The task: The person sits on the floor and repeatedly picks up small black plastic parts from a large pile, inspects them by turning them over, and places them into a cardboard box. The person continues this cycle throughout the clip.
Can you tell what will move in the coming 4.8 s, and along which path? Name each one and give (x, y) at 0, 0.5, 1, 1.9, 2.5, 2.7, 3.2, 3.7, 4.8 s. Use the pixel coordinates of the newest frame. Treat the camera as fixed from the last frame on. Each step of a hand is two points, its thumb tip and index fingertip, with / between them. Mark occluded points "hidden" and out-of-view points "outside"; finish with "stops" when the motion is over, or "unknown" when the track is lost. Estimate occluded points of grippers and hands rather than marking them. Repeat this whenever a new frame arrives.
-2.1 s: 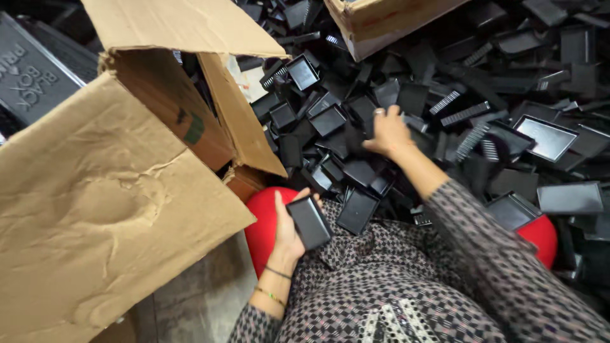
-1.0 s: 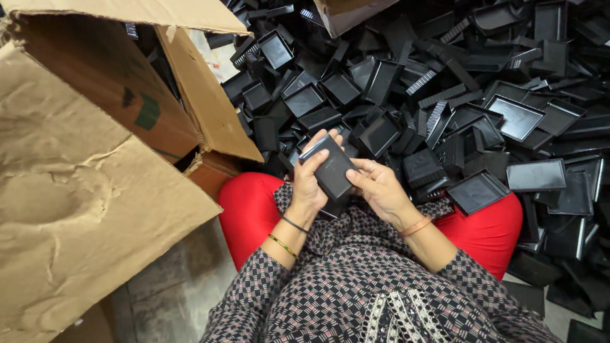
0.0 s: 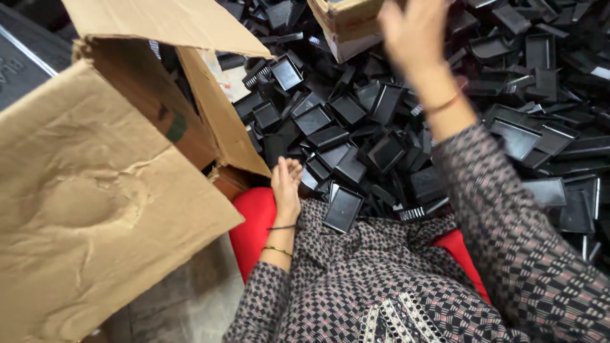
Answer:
black plastic case tray: hidden (331, 116) (301, 180) (328, 174) (341, 185) (357, 109) hidden hidden hidden
black plastic case lid: hidden hidden hidden (332, 173) (343, 182) (359, 105) hidden hidden hidden
left hand: (278, 160)/(290, 160) (288, 161)/(297, 153) (285, 161)/(287, 157) (296, 152)/(324, 152) (313, 149)/(316, 166) (295, 153)/(309, 150) (302, 167)/(317, 173) (320, 170)/(327, 176) (298, 160)/(291, 148)

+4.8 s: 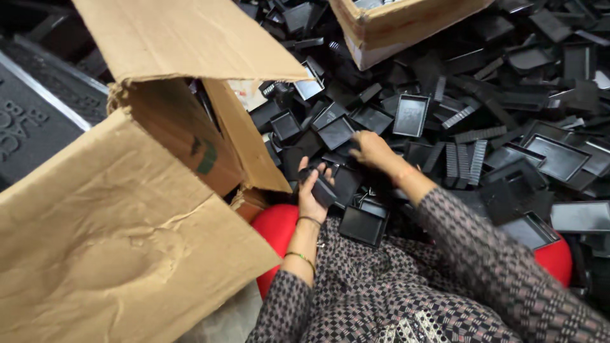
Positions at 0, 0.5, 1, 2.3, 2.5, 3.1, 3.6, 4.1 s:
black plastic case tray: (318, 188) (343, 209) (344, 194) (364, 195) (368, 214) hidden hidden hidden
black plastic case lid: (351, 147) (371, 196) (376, 187) (366, 192) (370, 211) hidden hidden hidden
black plastic case tray: hidden hidden hidden hidden hidden hidden (330, 178) (311, 183)
left hand: (317, 173)/(308, 159) (339, 176)/(351, 178) (319, 170)/(345, 164) (354, 182)/(351, 167) (349, 193)/(345, 198) (286, 151)/(300, 156) (317, 158)/(327, 152) (298, 163)/(294, 160)
right hand: (345, 155)/(346, 142) (384, 180)/(372, 171) (370, 212)/(386, 172) (383, 206)/(377, 186) (382, 222)/(379, 201) (359, 145)/(365, 138) (343, 148)/(345, 138) (398, 85)/(417, 52)

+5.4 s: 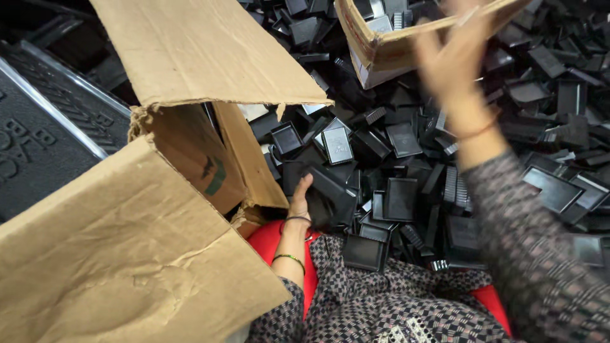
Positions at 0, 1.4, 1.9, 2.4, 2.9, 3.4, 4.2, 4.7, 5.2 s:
black plastic case tray: (329, 193) hidden hidden hidden (335, 224) (336, 229) (366, 268) (376, 277) (369, 271)
black plastic case lid: hidden hidden hidden hidden hidden (439, 196) (383, 268) (382, 268) (378, 265)
black plastic case tray: hidden hidden hidden hidden hidden hidden (356, 299) (361, 311) (356, 306)
left hand: (312, 176)/(320, 173) (337, 237)/(348, 230) unknown
right hand: (428, 39)/(443, 19) (277, 189)/(264, 172) (268, 194)/(262, 176) (276, 179)/(274, 164) (352, 186)/(345, 179) (468, 206)/(453, 189) (382, 286)/(381, 249) (391, 282)/(386, 249) (383, 284)/(380, 251)

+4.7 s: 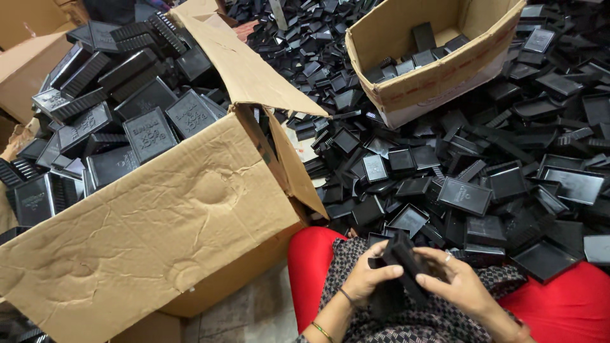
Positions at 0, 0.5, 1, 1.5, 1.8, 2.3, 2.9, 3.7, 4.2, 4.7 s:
black plastic case tray: (398, 267) (393, 265) (397, 263) (394, 265) (385, 260) (404, 263) (408, 254) hidden hidden hidden
black plastic case lid: (411, 269) (410, 269) (413, 270) (416, 277) (424, 255) (408, 261) (411, 252) hidden hidden hidden
black plastic case tray: (386, 297) (383, 297) (385, 299) (386, 304) (383, 289) (410, 285) (382, 277) (353, 269) (355, 267) (357, 261)
left hand: (398, 269)/(399, 243) (396, 271)/(394, 246) (401, 274)/(399, 245) (400, 278)/(396, 252) (396, 262)/(400, 241) (405, 271)/(401, 261) (390, 249)/(387, 247) (328, 236)/(353, 239) (329, 231)/(354, 236) (333, 227)/(355, 233)
right hand: (419, 280)/(415, 252) (416, 287)/(412, 257) (424, 292)/(418, 261) (416, 296)/(408, 266) (433, 259)/(414, 249) (408, 260)/(407, 248) (429, 262)/(426, 244) (413, 112)/(413, 106) (446, 191)/(443, 177) (388, 244)/(397, 236)

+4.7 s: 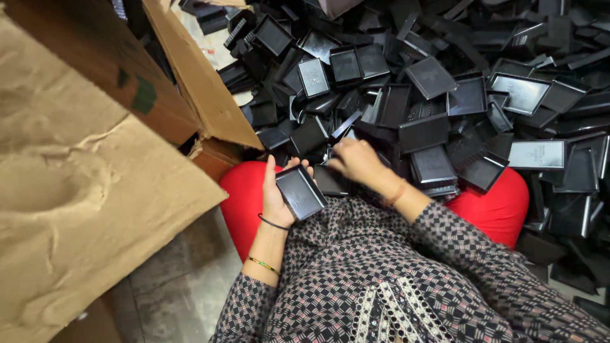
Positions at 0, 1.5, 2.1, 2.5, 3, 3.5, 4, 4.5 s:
black plastic case tray: (300, 192) (314, 211) (334, 154) (342, 167) (349, 172) (338, 177) (354, 171) (333, 154)
black plastic case lid: hidden (408, 122) (338, 151) (345, 166) (351, 171) (341, 177) (357, 170) (336, 153)
left hand: (269, 159)/(295, 163) (296, 176)/(311, 179) (332, 158)/(333, 154) (301, 132)/(333, 126) (333, 151)/(338, 133) (341, 168)/(331, 134) (350, 161)/(342, 126) (341, 147)/(327, 114)
right hand: (331, 166)/(339, 156) (415, 126)/(416, 111) (353, 186)/(367, 156) (344, 195)/(354, 165) (346, 206)/(356, 173) (345, 211)/(351, 172) (353, 195)/(353, 160) (355, 169)/(351, 146)

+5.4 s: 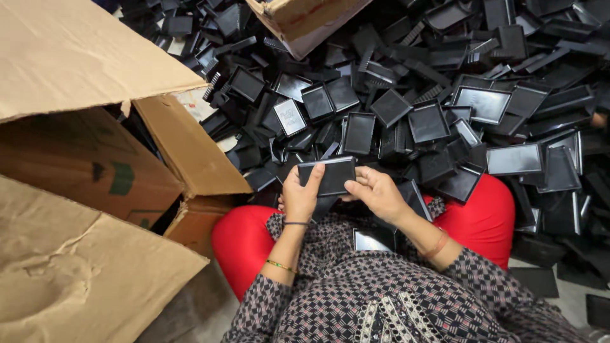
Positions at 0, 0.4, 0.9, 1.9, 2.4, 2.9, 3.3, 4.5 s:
black plastic case tray: hidden hidden hidden (299, 212) (329, 214) (310, 192) (317, 177) hidden
black plastic case lid: hidden hidden hidden hidden (342, 174) (335, 180) (320, 175) hidden
left hand: (319, 165)/(317, 169) (326, 176)/(321, 178) (283, 191)/(285, 189) (292, 199)/(290, 184) (309, 178)/(330, 179) (275, 169)/(300, 156) (315, 171)/(310, 155) (305, 187)/(308, 184)

